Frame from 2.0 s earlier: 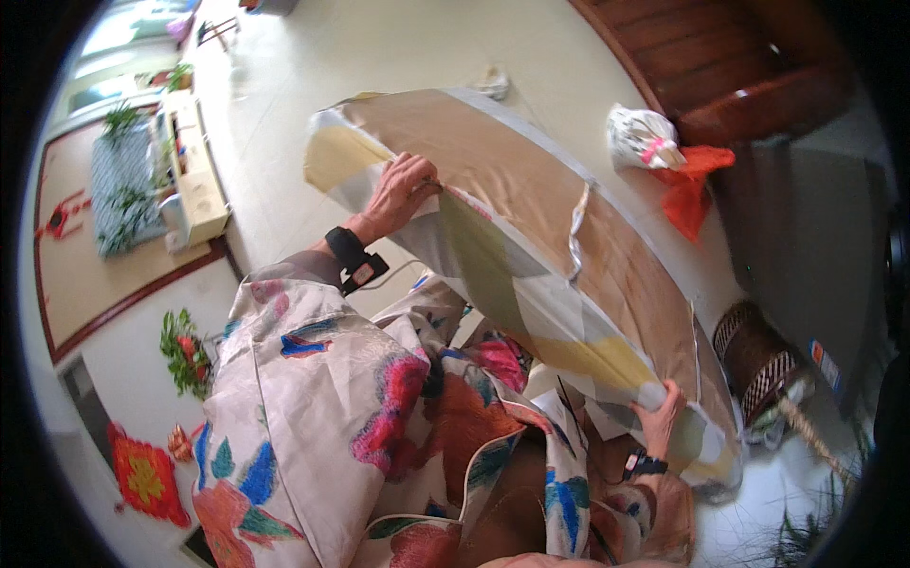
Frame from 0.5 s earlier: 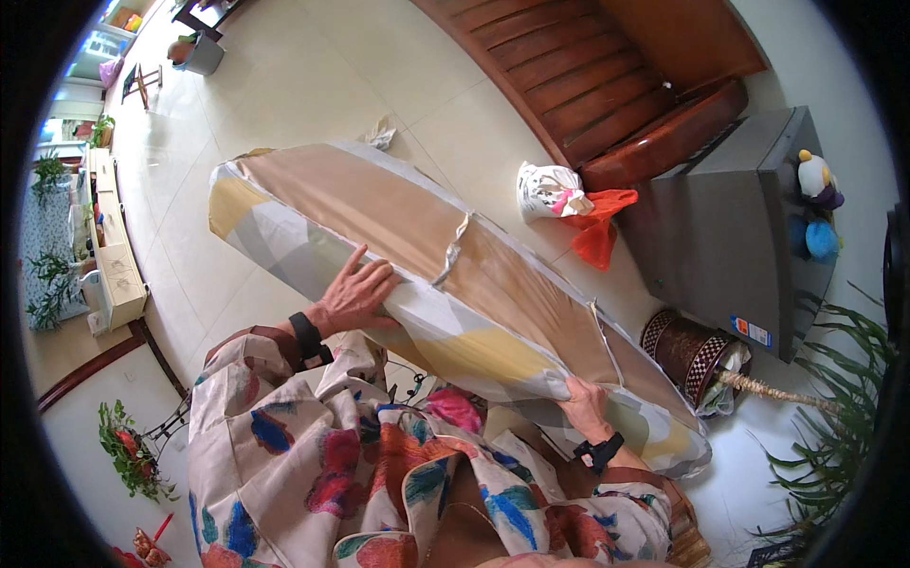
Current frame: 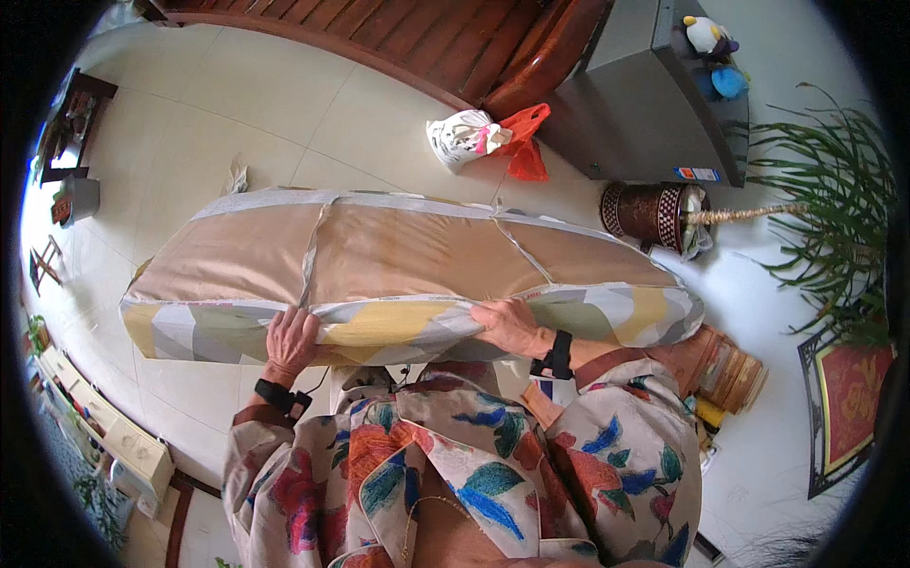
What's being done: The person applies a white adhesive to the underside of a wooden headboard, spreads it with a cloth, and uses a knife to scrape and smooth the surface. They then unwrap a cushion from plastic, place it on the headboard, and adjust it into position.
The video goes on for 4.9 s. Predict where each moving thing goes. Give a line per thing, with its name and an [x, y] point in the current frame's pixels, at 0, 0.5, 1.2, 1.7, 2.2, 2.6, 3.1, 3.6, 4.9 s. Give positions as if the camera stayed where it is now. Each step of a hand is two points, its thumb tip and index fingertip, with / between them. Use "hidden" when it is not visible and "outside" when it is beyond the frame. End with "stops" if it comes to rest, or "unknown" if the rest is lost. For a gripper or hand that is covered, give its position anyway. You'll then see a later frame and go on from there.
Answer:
long plaid seat cushion: [405, 277] [389, 283] [361, 286] [350, 276] [310, 220] [314, 18] outside outside [412, 73]
left hand: [332, 338]/[310, 323] [319, 334]/[292, 316] [309, 320]/[263, 306] [278, 357]/[290, 336] [172, 350]/[189, 313] [52, 201]/[81, 173] unknown
right hand: [470, 333]/[481, 321] [443, 313]/[452, 296] [469, 303]/[486, 280] [485, 312]/[495, 303] [507, 338]/[517, 306] [676, 300]/[705, 266] [658, 95]/[682, 108] [703, 27]/[726, 55] [676, 76]/[684, 79]

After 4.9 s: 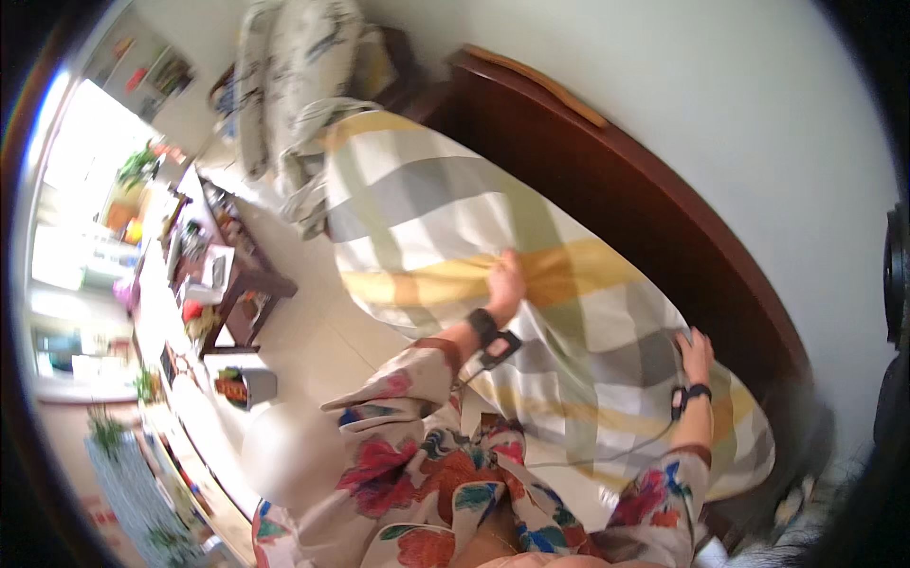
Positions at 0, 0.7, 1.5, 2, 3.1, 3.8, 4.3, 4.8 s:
long plaid seat cushion: [533, 312] [527, 321] [527, 321] [527, 321] [527, 321] [527, 321] [527, 321] [494, 340]
crumpled plaid fabric cover: [309, 159] [309, 159] [309, 159] [363, 164] outside [248, 55] hidden hidden
left hand: [511, 259]/[511, 272] [351, 399]/[348, 393] [337, 257]/[333, 219] [330, 210]/[324, 192] unknown
right hand: [679, 336]/[691, 327] [606, 467]/[608, 462] [523, 462]/[529, 456] [490, 450]/[492, 449] [438, 362]/[445, 359] [544, 291]/[549, 287] [477, 187]/[481, 179] [450, 171]/[455, 158]

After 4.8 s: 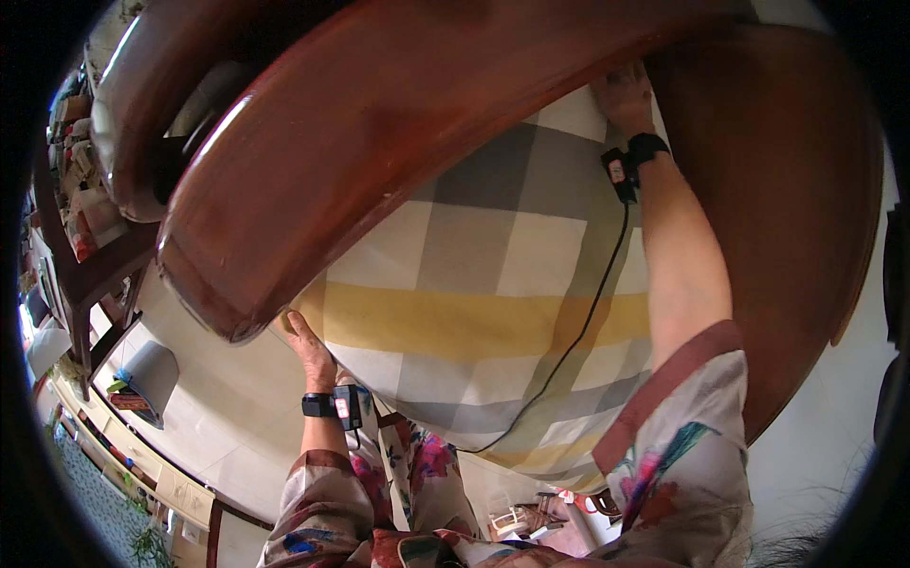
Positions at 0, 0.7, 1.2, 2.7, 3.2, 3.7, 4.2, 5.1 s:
long plaid seat cushion: [498, 312] [509, 311] [517, 336] [429, 373] [421, 369] [510, 325] [559, 292] [559, 292]
left hand: [291, 313]/[287, 299] [285, 315]/[308, 297] [343, 323]/[352, 310] [337, 276]/[331, 270] [343, 334]/[348, 327] [421, 358]/[443, 349] [381, 360]/[387, 355] [331, 388]/[345, 372]
right hand: [585, 69]/[599, 48] [592, 162]/[608, 120] [594, 145]/[611, 111] [311, 336]/[302, 325] [312, 305]/[295, 295] [368, 343]/[338, 326] [425, 385]/[401, 374] [477, 552]/[474, 551]

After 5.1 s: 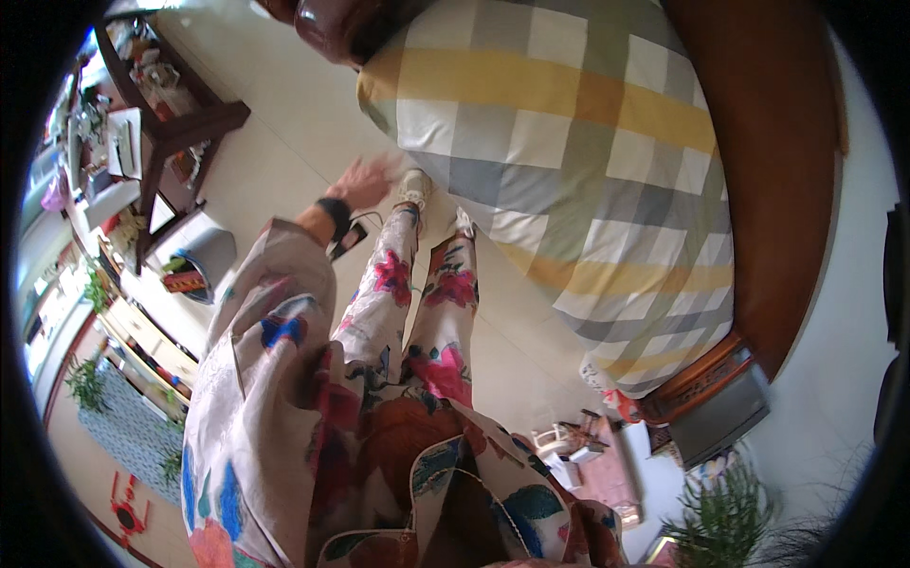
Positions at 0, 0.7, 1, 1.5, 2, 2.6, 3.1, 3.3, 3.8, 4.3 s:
long plaid seat cushion: [583, 192] [583, 192] [583, 192] [583, 192] [583, 192] [583, 192] [646, 368] [641, 381] [648, 406] [647, 394]
left hand: [379, 193]/[393, 179] [365, 277]/[376, 261] [469, 346]/[482, 334] [533, 307]/[530, 298] [640, 373]/[641, 355] [639, 388]/[644, 389] [639, 375]/[640, 375] [648, 381]/[647, 382] [670, 412]/[670, 408] [666, 396]/[668, 391]
right hand: [514, 432]/[511, 431] [473, 442]/[472, 435] [488, 472]/[486, 467] [544, 477]/[542, 470] [586, 461]/[585, 454] [626, 386]/[627, 383] [615, 371]/[616, 362] [614, 375]/[619, 368] [638, 389]/[642, 380] [629, 373]/[629, 367]

